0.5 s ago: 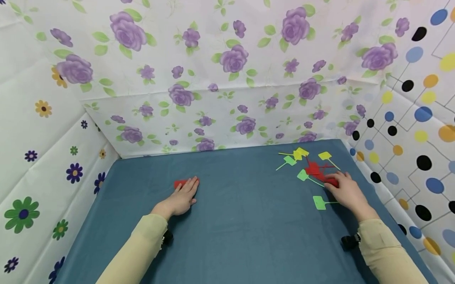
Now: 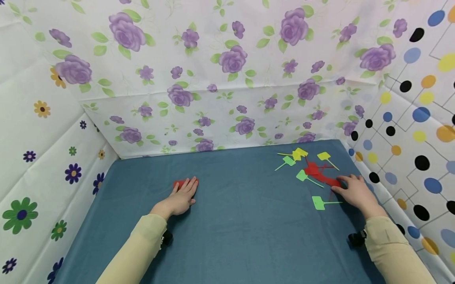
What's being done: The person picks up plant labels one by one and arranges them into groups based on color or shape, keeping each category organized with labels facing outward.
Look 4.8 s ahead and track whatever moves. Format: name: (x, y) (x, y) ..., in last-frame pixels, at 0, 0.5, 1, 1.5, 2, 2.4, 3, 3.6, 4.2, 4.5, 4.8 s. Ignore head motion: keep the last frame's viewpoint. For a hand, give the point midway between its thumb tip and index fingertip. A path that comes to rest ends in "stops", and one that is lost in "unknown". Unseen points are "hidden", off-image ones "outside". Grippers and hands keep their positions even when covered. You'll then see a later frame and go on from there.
red plant label: (334, 183) (334, 183) (334, 183) (334, 183) (335, 182) (337, 180) (336, 176) (320, 177) (301, 175) (291, 176) (285, 176)
right hand: (329, 181) (327, 183) (328, 183) (328, 182) (329, 183) (330, 180) (335, 177) (319, 174) (303, 174) (294, 176) (288, 174)

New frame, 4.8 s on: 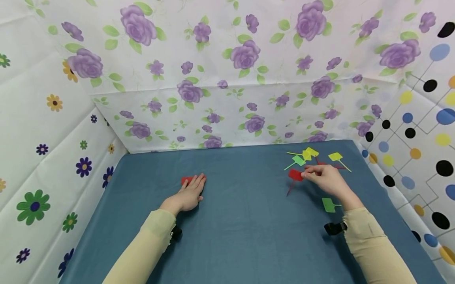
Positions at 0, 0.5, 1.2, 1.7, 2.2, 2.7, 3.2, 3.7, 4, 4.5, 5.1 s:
red plant label: (295, 177) (282, 176) (259, 177) (246, 177) (239, 179) (233, 181) (223, 183) (217, 182) (215, 180) stops
right hand: (298, 174) (283, 171) (261, 173) (247, 172) (241, 175) (235, 175) (225, 177) (219, 175) stops

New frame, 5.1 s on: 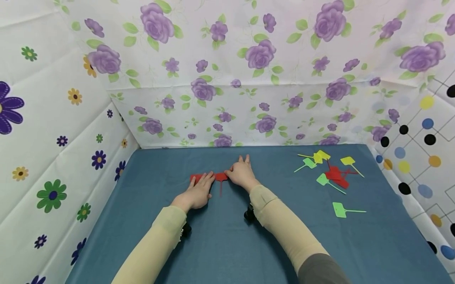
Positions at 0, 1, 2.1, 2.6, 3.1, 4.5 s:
left hand: (212, 183) (213, 184) (213, 183) (213, 181) (215, 177) (222, 182)
right hand: (225, 173) (226, 174) (229, 171) (239, 173) (244, 177) (256, 181)

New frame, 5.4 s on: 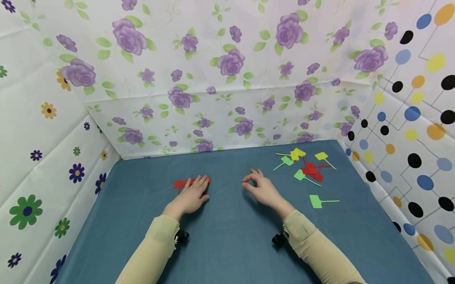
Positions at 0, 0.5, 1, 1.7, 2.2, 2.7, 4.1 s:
right hand: (240, 182) (238, 183) (237, 182) (245, 182) (261, 181) (286, 176) (303, 168)

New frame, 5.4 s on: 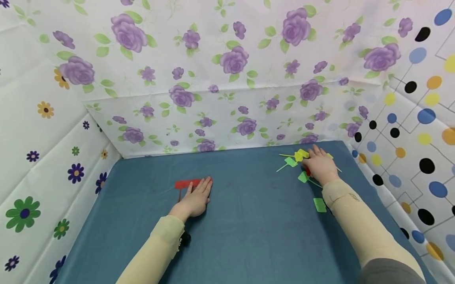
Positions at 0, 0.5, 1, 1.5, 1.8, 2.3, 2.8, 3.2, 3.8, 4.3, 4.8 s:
red plant label: hidden hidden hidden hidden hidden (313, 166) (311, 169) (294, 173) (252, 170) (228, 177) (221, 181)
right hand: (303, 169) (303, 169) (304, 170) (304, 169) (306, 171) (307, 172) (308, 167) (294, 169) (255, 170) (231, 177) (223, 180)

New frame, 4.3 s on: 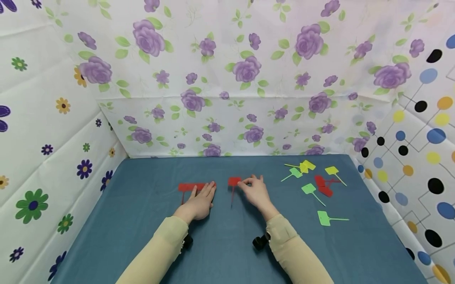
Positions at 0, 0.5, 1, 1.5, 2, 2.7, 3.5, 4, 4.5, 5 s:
red plant label: (234, 183) (226, 186) stops
right hand: (236, 183) (228, 185) (227, 186) (227, 187) (226, 188) (226, 187) (231, 185) (241, 182) (245, 183) (251, 184)

